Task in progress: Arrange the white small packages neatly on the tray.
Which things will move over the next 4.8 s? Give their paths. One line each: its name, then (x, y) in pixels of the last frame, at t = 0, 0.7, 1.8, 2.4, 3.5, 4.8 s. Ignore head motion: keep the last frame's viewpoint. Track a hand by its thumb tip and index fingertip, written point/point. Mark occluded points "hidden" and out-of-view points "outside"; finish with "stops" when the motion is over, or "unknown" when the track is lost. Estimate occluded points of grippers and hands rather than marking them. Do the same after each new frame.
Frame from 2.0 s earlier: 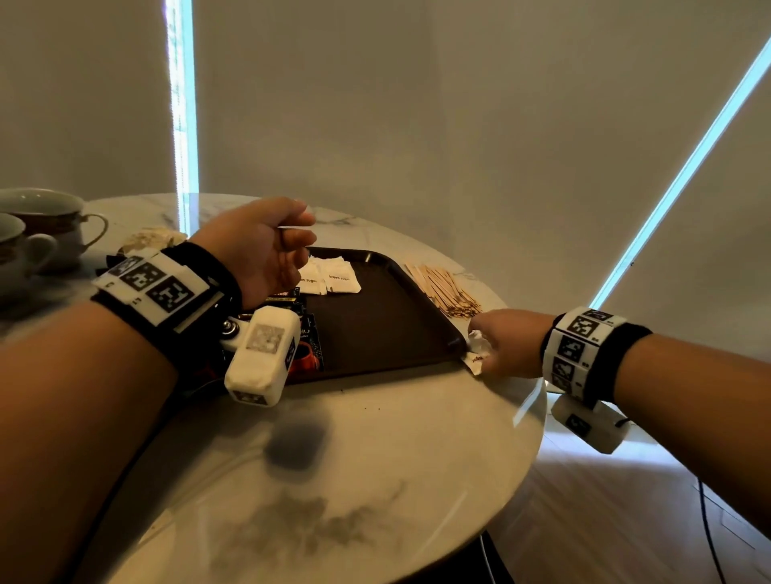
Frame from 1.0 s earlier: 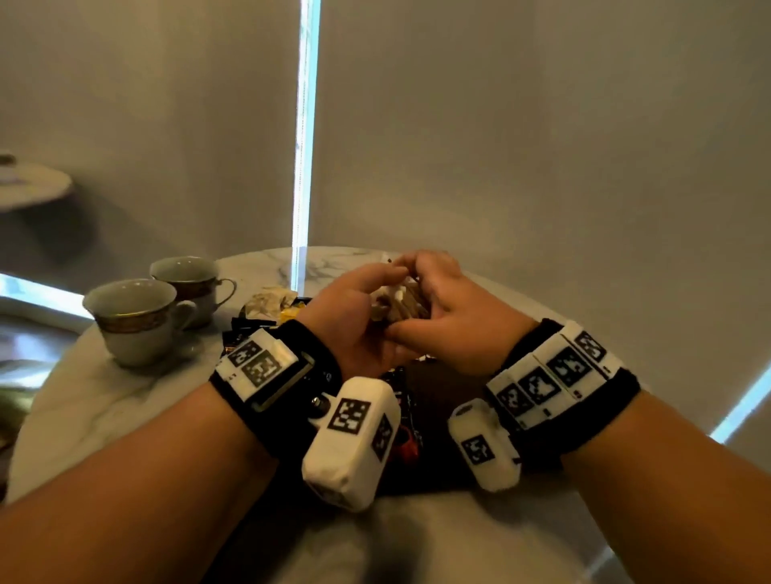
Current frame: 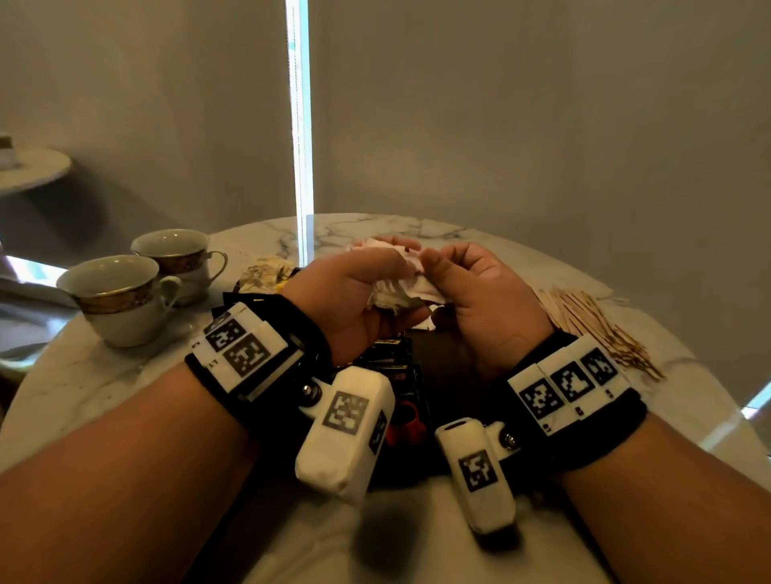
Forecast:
bunch of white sugar packets: (400, 279) (371, 271) (367, 270) (360, 261) stops
white brown-sugar packet: hidden (451, 278) (457, 251) (421, 310) (414, 320) (413, 315)
left hand: (414, 269)/(423, 250) (383, 268)/(383, 241) (384, 245)/(385, 244) (372, 231)/(375, 235) stops
right hand: (422, 248)/(425, 262) (448, 269)/(455, 243) (473, 242)/(467, 242) (449, 323)/(438, 306) (437, 315)/(424, 320) (447, 312)/(426, 314)

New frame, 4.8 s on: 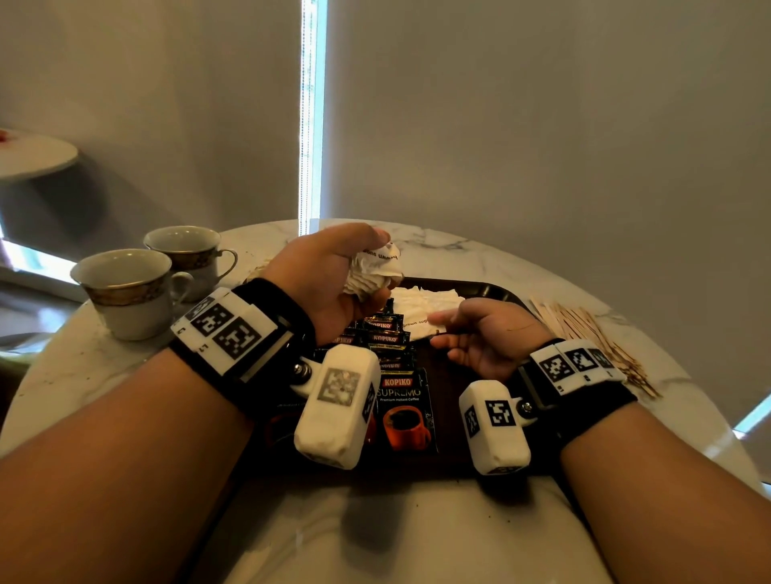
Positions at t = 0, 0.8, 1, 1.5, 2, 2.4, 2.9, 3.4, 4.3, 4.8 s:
bunch of white sugar packets: (373, 270) (373, 270) (374, 270) (381, 279) (383, 291) (386, 296) (379, 291) (377, 280) (370, 276) (369, 276)
white brown-sugar packet: hidden hidden hidden (409, 258) (426, 263) (437, 280) (422, 276) (496, 266) (461, 319) (457, 321)
left hand: (388, 239)/(390, 244) (389, 241)/(392, 247) (385, 244)/(393, 244) (397, 259)/(409, 253) (405, 271)/(412, 253) (431, 265)/(420, 270) (404, 259)/(402, 253) (399, 251)/(395, 253) (387, 247)/(388, 244) (382, 249)/(391, 246)
right hand: (452, 322)/(430, 323) (450, 312)/(436, 316) (446, 311)/(433, 317) (457, 259)/(445, 278) (438, 275)/(436, 265) (450, 268)/(439, 262) (424, 287)/(422, 285) (503, 278)/(494, 271) (478, 322)/(461, 316) (480, 322)/(466, 315)

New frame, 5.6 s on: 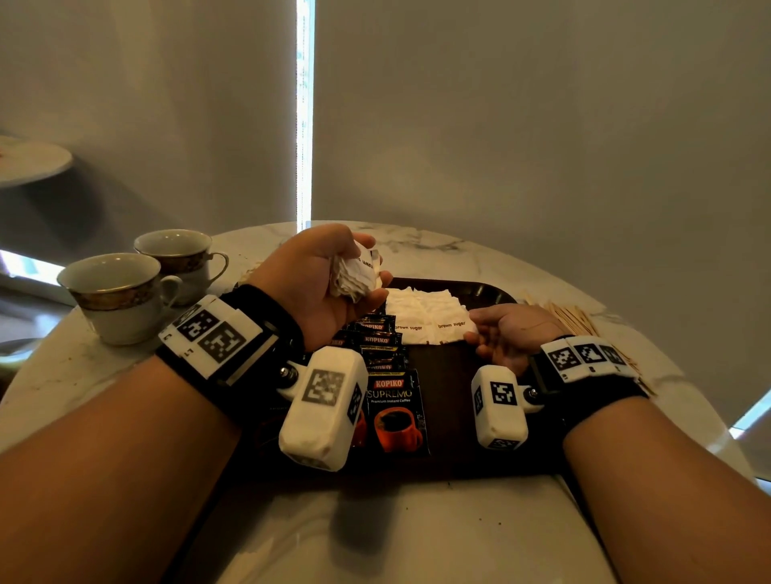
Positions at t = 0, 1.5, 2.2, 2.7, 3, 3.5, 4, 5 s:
bunch of white sugar packets: (357, 272) (371, 291) (375, 307) (371, 298) (358, 277) stops
white brown-sugar packet: hidden (429, 267) (428, 289) (424, 276) (451, 291) (425, 325) (419, 332) (416, 338)
left hand: (360, 256)/(379, 244) (380, 279)/(400, 255) (408, 286)/(409, 277) (398, 260)/(402, 266) (372, 251)/(380, 249) (371, 250)/(380, 247) (368, 254)/(380, 247) (363, 253)/(381, 248)
right hand: (471, 317)/(464, 321) (440, 274)/(442, 277) (425, 278)/(422, 271) (433, 276)/(436, 273) (461, 296)/(453, 292) (443, 333)/(434, 324) (443, 340)/(426, 329) (443, 342)/(434, 332)

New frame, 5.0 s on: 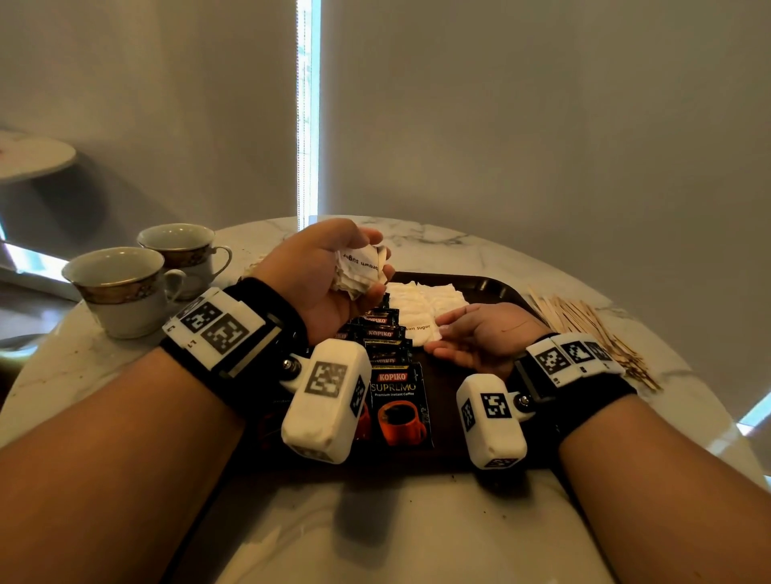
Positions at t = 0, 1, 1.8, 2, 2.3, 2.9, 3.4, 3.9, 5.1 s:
bunch of white sugar packets: (360, 270) (375, 287) (372, 291) (373, 288) (374, 299) (374, 293) (365, 281) stops
white brown-sugar packet: hidden (408, 259) (435, 257) (447, 287) (433, 292) (432, 275) (483, 294) (467, 319) (463, 326)
left hand: (367, 245)/(384, 240) (399, 264)/(409, 257) (385, 271)/(406, 259) (408, 260)/(410, 264) (408, 278)/(410, 268) (401, 266)/(404, 267) (389, 254)/(393, 256) (386, 253)/(391, 252) (381, 259)/(394, 253)
right hand: (446, 336)/(437, 325) (429, 264)/(430, 269) (455, 260)/(453, 259) (452, 259)/(443, 253) (440, 256)/(430, 255) (442, 262)/(443, 260) (493, 292)/(482, 288) (479, 316)/(468, 310) (480, 319)/(467, 315)

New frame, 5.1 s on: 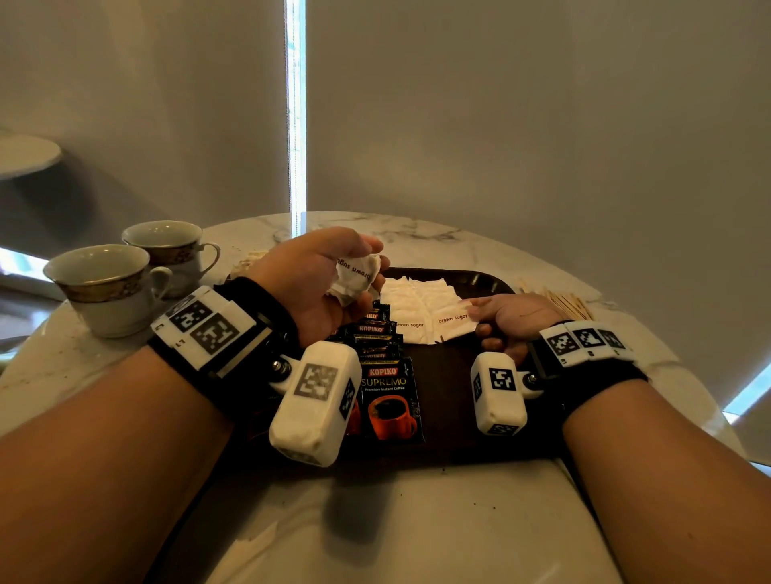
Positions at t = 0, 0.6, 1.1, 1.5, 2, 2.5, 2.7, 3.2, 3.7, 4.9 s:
bunch of white sugar packets: (354, 276) (355, 276) (356, 273) (364, 280) (367, 286) (366, 287) (366, 286) (363, 284) (367, 289) (353, 268)
white brown-sugar packet: hidden hidden hidden (381, 271) (401, 259) (403, 263) (404, 264) (438, 272) (417, 260) (423, 322)
left hand: (370, 253)/(384, 247) (367, 254)/(382, 248) (360, 255)/(382, 250) (369, 266)/(391, 252) (394, 256)/(406, 258) (390, 264)/(401, 261) (392, 262)/(401, 258) (394, 255)/(390, 258) (388, 262)/(388, 257) (366, 242)/(379, 242)
right hand: (472, 313)/(459, 309) (473, 317)/(464, 310) (474, 311)/(466, 309) (487, 249)/(491, 258) (409, 273)/(418, 271) (412, 277)/(426, 273) (405, 279)/(420, 277) (434, 262)/(440, 253) (420, 269)/(424, 265) (439, 321)/(436, 312)

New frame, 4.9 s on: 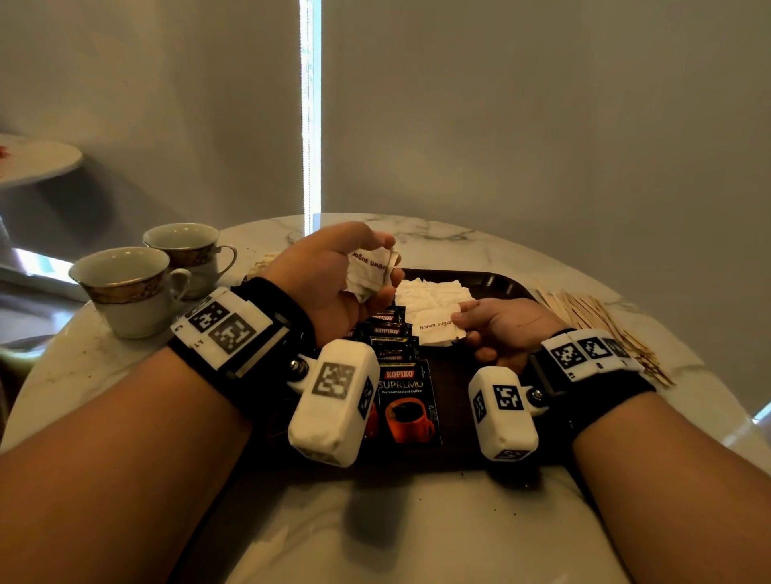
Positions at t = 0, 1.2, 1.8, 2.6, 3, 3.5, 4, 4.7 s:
bunch of white sugar packets: (370, 271) (372, 276) (373, 274) (372, 275) (373, 273) (382, 291) (381, 294) (381, 299)
white brown-sugar packet: (438, 325) (432, 338) stops
white brown-sugar packet: hidden (385, 265) (385, 262) (384, 263) (384, 262) (412, 258) (428, 262) (439, 279)
left hand: (383, 244)/(395, 244) (375, 260)/(398, 244) (374, 259)/(397, 243) (374, 259)/(397, 243) (373, 259)/(396, 243) (402, 261)/(409, 255) (402, 266)/(409, 260) (413, 273)/(416, 267)
right hand: (455, 323)/(451, 315) (448, 332)/(443, 319) (451, 332)/(446, 320) (443, 299)/(434, 326) (449, 292)/(439, 314) (427, 279)/(431, 281) (450, 266)/(454, 265) (452, 259)/(442, 257)

